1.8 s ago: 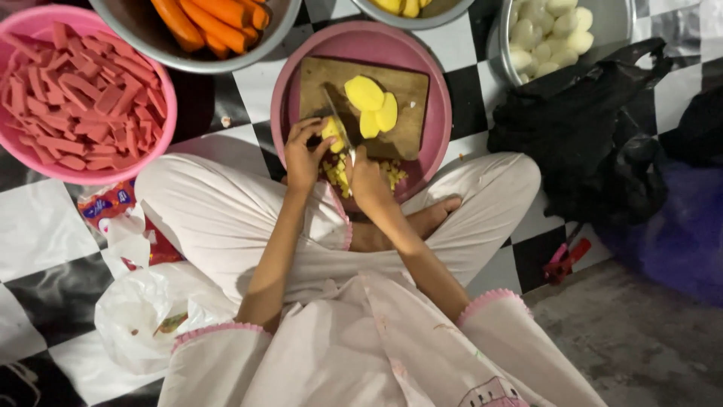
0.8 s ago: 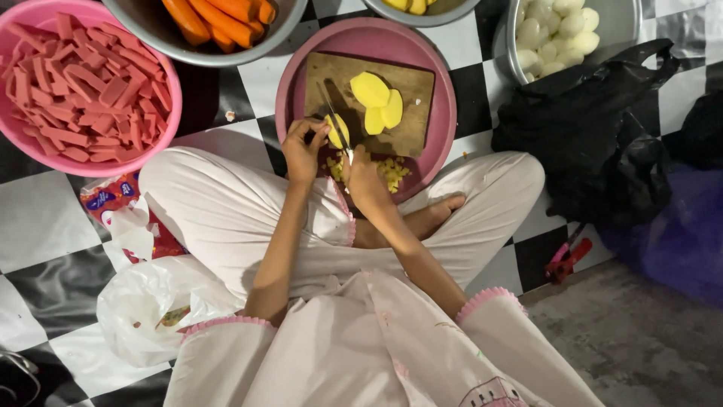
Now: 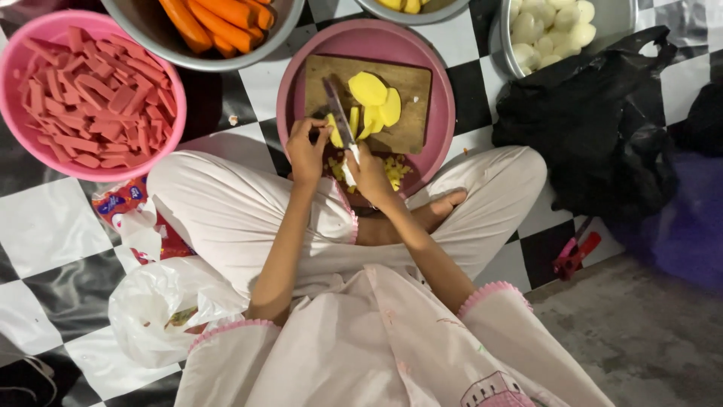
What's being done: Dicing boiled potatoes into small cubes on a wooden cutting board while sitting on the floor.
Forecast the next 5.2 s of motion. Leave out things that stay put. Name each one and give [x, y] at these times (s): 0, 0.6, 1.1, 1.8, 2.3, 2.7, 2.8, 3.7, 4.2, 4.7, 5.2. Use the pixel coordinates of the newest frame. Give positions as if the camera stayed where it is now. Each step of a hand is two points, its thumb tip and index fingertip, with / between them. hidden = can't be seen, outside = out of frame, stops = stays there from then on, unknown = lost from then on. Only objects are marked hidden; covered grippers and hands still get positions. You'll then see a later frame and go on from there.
white-handled kitchen knife: [343, 124] [395, 124] [372, 130] [370, 133] [353, 134] [353, 137] [351, 136] [340, 132] [343, 136] [335, 126] [335, 136]
left hand: [332, 128]/[325, 124] [362, 133]/[353, 119] [340, 143]/[327, 111] [344, 145]/[331, 121] [342, 137]/[331, 125] [346, 134]/[327, 125] [345, 133]/[327, 125] [341, 129]/[324, 126] [339, 133]/[317, 125] [332, 140]/[323, 139] [333, 141]/[322, 140]
right hand: [344, 155]/[355, 153] [392, 155]/[401, 147] [372, 161]/[383, 157] [371, 161]/[382, 155] [359, 166]/[371, 158] [362, 165]/[372, 162] [361, 165]/[370, 162] [349, 159]/[358, 153] [354, 164]/[364, 157] [342, 153]/[352, 149] [344, 165]/[354, 161]

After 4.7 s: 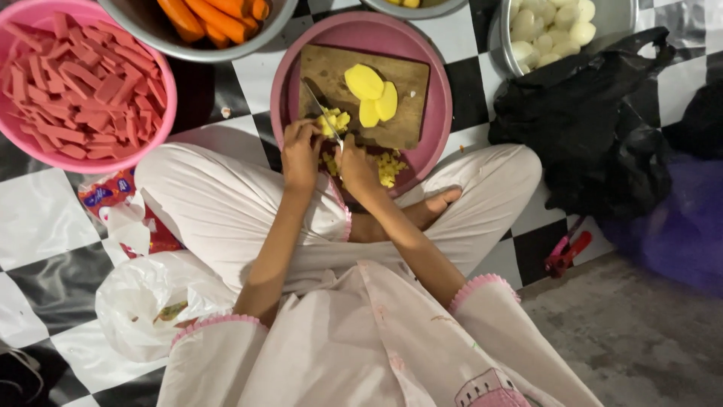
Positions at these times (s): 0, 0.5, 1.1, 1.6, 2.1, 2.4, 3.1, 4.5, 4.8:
white-handled kitchen knife: [330, 123] [330, 134] [330, 136] [328, 133] [343, 130] [387, 125] [430, 127] [372, 134] [357, 134]
first batch of yellow potato slices: [332, 122] [332, 125] [331, 125] [331, 122] [332, 124] [341, 126] [381, 174] hidden hidden
second batch of yellow potato slices: [364, 81] [364, 81] [364, 81] [364, 81] [364, 81] [364, 81] [380, 94] [323, 124] [334, 125]
left hand: [326, 137]/[317, 137] [328, 139]/[317, 137] [330, 140]/[317, 136] [326, 140]/[315, 137] [330, 142]/[320, 129] [347, 119]/[329, 94] [386, 111]/[371, 69] [326, 143]/[310, 109] [336, 144]/[321, 119]
right hand: [337, 150]/[347, 146] [339, 163]/[349, 159] [339, 163]/[347, 154] [341, 156]/[347, 148] [352, 159]/[363, 145] [391, 160]/[403, 147] [427, 164]/[437, 151] [376, 161]/[386, 151] [364, 162]/[374, 154]

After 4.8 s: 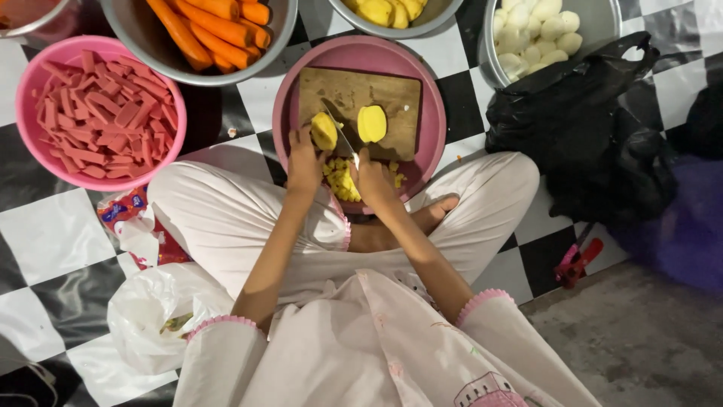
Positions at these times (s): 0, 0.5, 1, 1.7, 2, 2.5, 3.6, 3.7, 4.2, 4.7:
white-handled kitchen knife: [345, 139] [343, 139] [340, 135] [338, 134] [337, 132] [332, 126] [328, 134] [329, 134] [327, 126] [324, 130]
left hand: [326, 150]/[310, 126] [321, 131]/[310, 119] [330, 133]/[326, 115] [327, 131]/[319, 114] [327, 131]/[319, 116] [328, 131]/[318, 118] [321, 128]/[314, 123] [321, 129]/[314, 125] [318, 130]/[313, 124] [315, 129]/[312, 128]
right hand: [352, 166]/[362, 158] [348, 171]/[362, 160] [345, 163]/[357, 156] [342, 162]/[355, 156] [344, 160]/[357, 156] [338, 159]/[352, 151] [334, 163]/[349, 156] [336, 162]/[351, 155] [331, 152]/[346, 146] [327, 157]/[343, 155]

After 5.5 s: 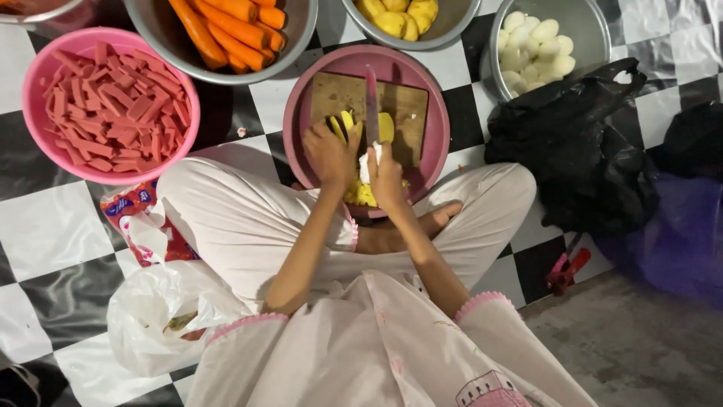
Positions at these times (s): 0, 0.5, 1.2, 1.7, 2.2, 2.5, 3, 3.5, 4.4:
white-handled kitchen knife: [373, 122] [393, 134] [360, 138] [370, 136] [353, 144] [346, 134] stops
second batch of yellow potato slices: [343, 124] [343, 130] [342, 137] stops
left hand: [357, 129]/[325, 123] [364, 133]/[355, 124] [346, 146]/[328, 130] [348, 151]/[329, 131] [343, 152]/[332, 127] [345, 149]/[332, 129] [341, 150]/[332, 129] [339, 164]/[328, 133] [342, 141]/[330, 131]
right hand: [368, 150]/[379, 144] [391, 163]/[402, 155] [363, 165]/[374, 159] [373, 164]/[382, 163] [361, 170]/[371, 160] [354, 159]/[363, 157] [353, 166]/[366, 158] [351, 165]/[363, 157] [355, 170]/[365, 164]

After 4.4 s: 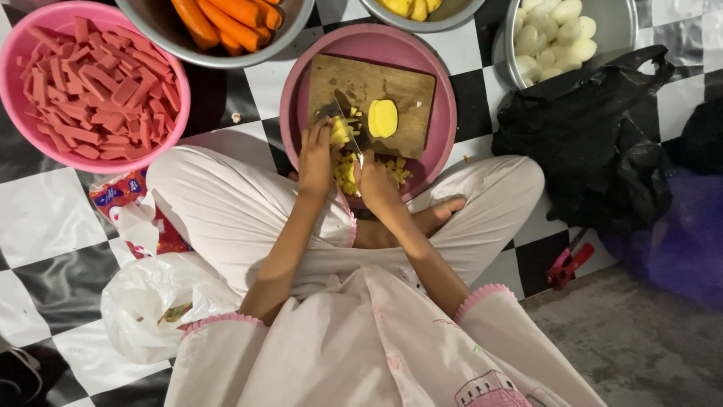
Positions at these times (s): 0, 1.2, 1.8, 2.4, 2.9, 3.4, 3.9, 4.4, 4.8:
white-handled kitchen knife: [349, 132] [342, 129] [342, 133] [335, 129] [335, 132] [332, 129] [377, 137] [406, 137] [418, 137]
second batch of yellow potato slices: [341, 130] [342, 130] [338, 130] [335, 127] [339, 129] [339, 128] [350, 133] [356, 170] [384, 183]
left hand: [344, 135]/[331, 124] [345, 144]/[326, 123] [344, 142]/[321, 126] [336, 140]/[318, 120] [339, 142]/[316, 129] [333, 142]/[319, 127] [355, 152]/[346, 135] [390, 185]/[388, 170] [376, 139]/[374, 127]
right hand: [357, 165]/[368, 158] [349, 160]/[360, 155] [349, 163]/[364, 154] [342, 158]/[353, 154] [337, 163]/[353, 151] [337, 156]/[349, 155] [367, 164]/[377, 157] [407, 170]/[418, 159] [415, 171]/[426, 158]

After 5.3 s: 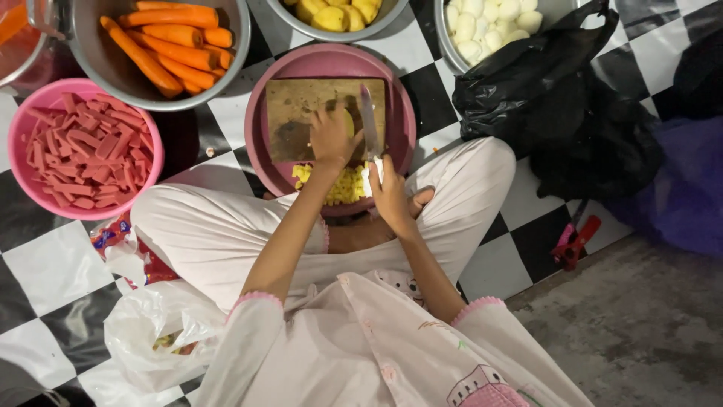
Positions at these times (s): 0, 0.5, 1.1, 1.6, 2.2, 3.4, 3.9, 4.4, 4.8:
white-handled kitchen knife: [371, 137] [357, 137] [326, 141] [314, 140] [297, 142] [295, 140] [293, 145] stops
third batch of yellow potato slices: [342, 123] [317, 132] [287, 142] [295, 147] stops
left hand: [362, 132]/[341, 104] [323, 135]/[305, 111] [296, 152]/[278, 135] [292, 146]/[281, 132] [291, 147]/[275, 132] [291, 146]/[279, 143] [289, 144]/[278, 143] [288, 147]/[276, 144] [282, 150]/[275, 142]
right hand: [369, 166]/[381, 155] [358, 168]/[371, 155] [330, 169]/[340, 157] [320, 169]/[334, 162] [306, 173]/[322, 163] [303, 173]/[320, 165] [300, 175]/[319, 165] [300, 174]/[317, 165] [298, 177]/[314, 169]

